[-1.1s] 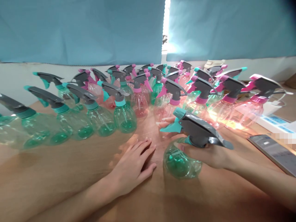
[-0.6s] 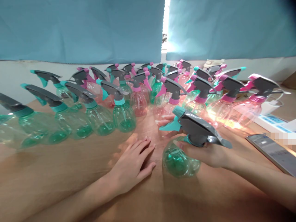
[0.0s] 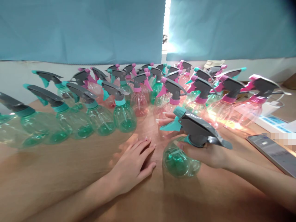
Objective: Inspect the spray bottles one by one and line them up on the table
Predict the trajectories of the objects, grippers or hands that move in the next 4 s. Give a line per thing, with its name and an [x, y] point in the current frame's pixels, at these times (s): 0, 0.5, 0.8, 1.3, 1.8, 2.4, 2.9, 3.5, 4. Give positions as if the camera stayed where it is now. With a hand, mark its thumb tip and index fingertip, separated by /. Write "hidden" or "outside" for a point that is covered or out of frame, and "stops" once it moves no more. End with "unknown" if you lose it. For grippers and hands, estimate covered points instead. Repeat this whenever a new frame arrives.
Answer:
right hand: [179, 143]/[159, 118] [179, 145]/[159, 120] [179, 145]/[160, 131] [181, 146]/[158, 127] [179, 144]/[161, 128] [183, 147]/[197, 148] [185, 146]/[197, 145] [180, 142]/[178, 142] [180, 142]/[166, 130]

